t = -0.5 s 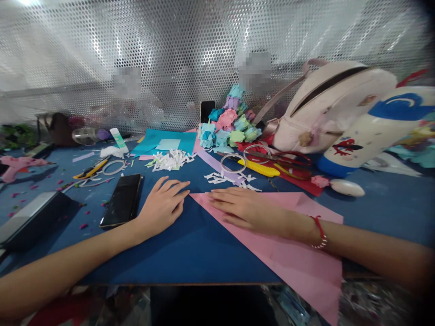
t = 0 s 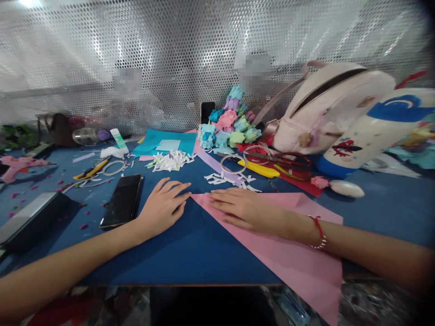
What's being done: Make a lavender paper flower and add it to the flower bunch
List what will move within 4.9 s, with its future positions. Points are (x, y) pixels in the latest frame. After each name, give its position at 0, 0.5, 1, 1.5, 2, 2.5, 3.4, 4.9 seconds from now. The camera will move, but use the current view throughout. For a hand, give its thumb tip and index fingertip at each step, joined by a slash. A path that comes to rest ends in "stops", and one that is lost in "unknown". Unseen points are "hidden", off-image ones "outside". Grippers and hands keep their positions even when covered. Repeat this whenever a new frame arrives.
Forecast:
pink paper sheet: (287, 248) (288, 247) (287, 247) (287, 247) (265, 229) (257, 204) (284, 243) (290, 234)
left hand: (184, 200)/(192, 196) (183, 200)/(193, 196) (183, 201)/(192, 196) (186, 206)/(195, 199) (188, 212)/(198, 199) (191, 214)/(199, 198) (189, 215)/(199, 202) (187, 217)/(202, 205)
right hand: (221, 217)/(205, 204) (221, 217)/(206, 204) (221, 217)/(206, 204) (219, 216)/(205, 204) (216, 216)/(199, 196) (216, 212)/(198, 192) (226, 218)/(210, 202) (267, 194)/(275, 198)

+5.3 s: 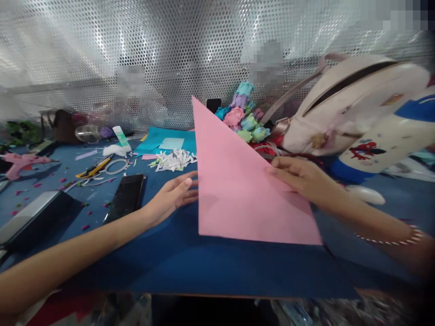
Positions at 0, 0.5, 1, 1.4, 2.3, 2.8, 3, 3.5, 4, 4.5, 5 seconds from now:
pink paper sheet: (241, 192) (223, 191) (230, 207) (237, 249) (228, 244) (228, 248) (229, 249) (228, 248) (223, 243) (220, 237) (205, 202)
left hand: (192, 179)/(200, 174) (196, 183)/(192, 197) (201, 193)/(198, 206) (215, 217)/(200, 229) (204, 204)/(192, 220) (207, 210)/(190, 224) (207, 211)/(188, 225) (206, 209)/(188, 222) (202, 203)/(186, 217) (198, 196)/(183, 211) (181, 180)/(179, 191)
right hand: (264, 169)/(273, 179) (243, 175)/(254, 183) (240, 191)/(235, 185) (243, 214)/(227, 201) (238, 194)/(242, 198) (237, 179)/(234, 185) (235, 177)/(234, 180) (237, 162)/(240, 165) (237, 149)/(241, 154) (235, 134)/(237, 141) (228, 185)/(236, 198)

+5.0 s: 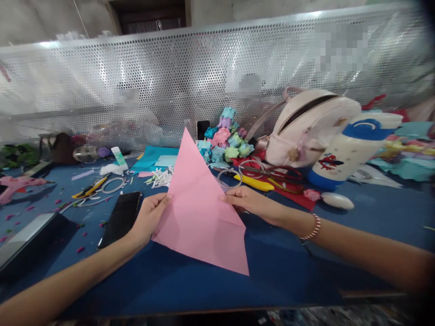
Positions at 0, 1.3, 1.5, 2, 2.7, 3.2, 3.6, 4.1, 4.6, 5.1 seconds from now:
pink paper sheet: (198, 216) (206, 208) (207, 210) (208, 214) (222, 239) (220, 236) (219, 232) (216, 226) stops
left hand: (176, 195)/(175, 206) (180, 205)/(181, 212) (181, 206)/(180, 209) (184, 211)/(177, 215) (185, 227)/(181, 235) (189, 260)/(191, 248) (187, 259)/(191, 244) (187, 256)/(190, 243) (186, 248)/(191, 236) (185, 253)/(190, 243)
right hand: (217, 198)/(226, 210) (238, 206)/(248, 210) (237, 207)/(236, 207) (233, 212)/(229, 208) (215, 226)/(203, 197) (214, 225)/(198, 219) (209, 228)/(197, 227) (209, 232)/(202, 228) (215, 243)/(212, 236) (219, 238)/(215, 230)

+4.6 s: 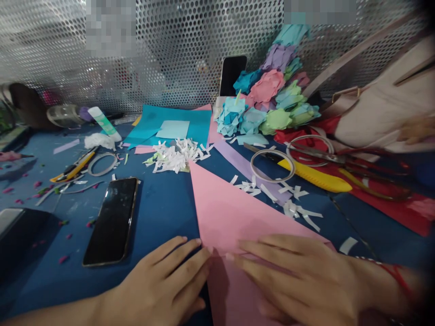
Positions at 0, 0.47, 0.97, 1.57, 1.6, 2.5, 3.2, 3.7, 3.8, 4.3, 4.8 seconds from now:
pink paper sheet: (258, 258) (257, 264) (259, 266) (257, 259) (258, 259) (259, 264) (260, 264) (268, 262) (268, 260) (267, 258) (267, 257)
left hand: (206, 295)/(211, 268) (205, 308)/(211, 284) (204, 304)/(215, 283) (207, 295)/(216, 276) (208, 296)/(216, 277) (205, 298)/(213, 281) (208, 307)/(218, 273) (201, 304)/(217, 274) (202, 305)/(217, 273) (205, 306)/(216, 274) (207, 302)/(216, 277)
right hand: (256, 298)/(246, 274) (261, 282)/(252, 264) (262, 291)/(252, 268) (271, 278)/(248, 258) (272, 278)/(248, 257) (276, 274)/(241, 259) (260, 281)/(231, 242) (210, 221)/(200, 182) (206, 214)/(196, 177) (200, 204)/(187, 170) (200, 202)/(186, 172)

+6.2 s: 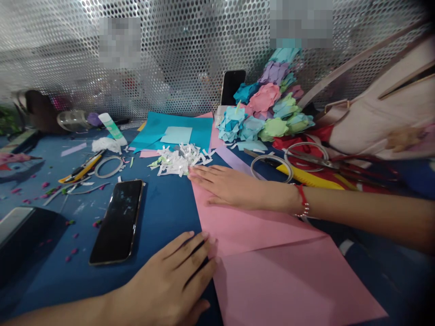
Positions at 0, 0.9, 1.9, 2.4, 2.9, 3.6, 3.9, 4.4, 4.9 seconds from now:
pink paper sheet: (266, 252) (262, 249) (260, 258) (261, 256) (265, 263) (281, 276) (267, 256) (248, 230) (245, 232)
left hand: (205, 297)/(218, 260) (208, 300)/(219, 262) (210, 302)/(221, 263) (213, 302)/(225, 263) (206, 292)/(226, 262) (204, 270)/(222, 269) (201, 233)/(197, 224) (211, 230)/(211, 228) (206, 223)/(205, 221)
right hand: (203, 204)/(187, 178) (188, 205)/(181, 173) (257, 247)/(243, 200) (289, 272)/(277, 218) unknown

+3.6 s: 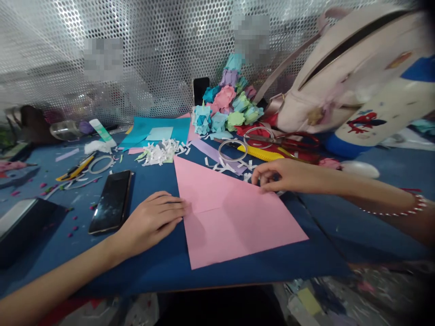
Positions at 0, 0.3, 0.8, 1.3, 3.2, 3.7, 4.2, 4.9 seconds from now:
pink paper sheet: (230, 213) (219, 201) (210, 189) (208, 192) (200, 229) (200, 230) (206, 233) (198, 241)
left hand: (176, 216)/(190, 215) (175, 193)/(172, 189) (184, 193)/(184, 194) (180, 190)/(181, 191) unknown
right hand: (254, 189)/(257, 189) (256, 186)/(262, 187) (247, 180)/(248, 183) (251, 180)/(245, 186) (255, 201)/(254, 196) (253, 199)/(258, 199) (260, 193)/(260, 199) (262, 192)/(262, 200)

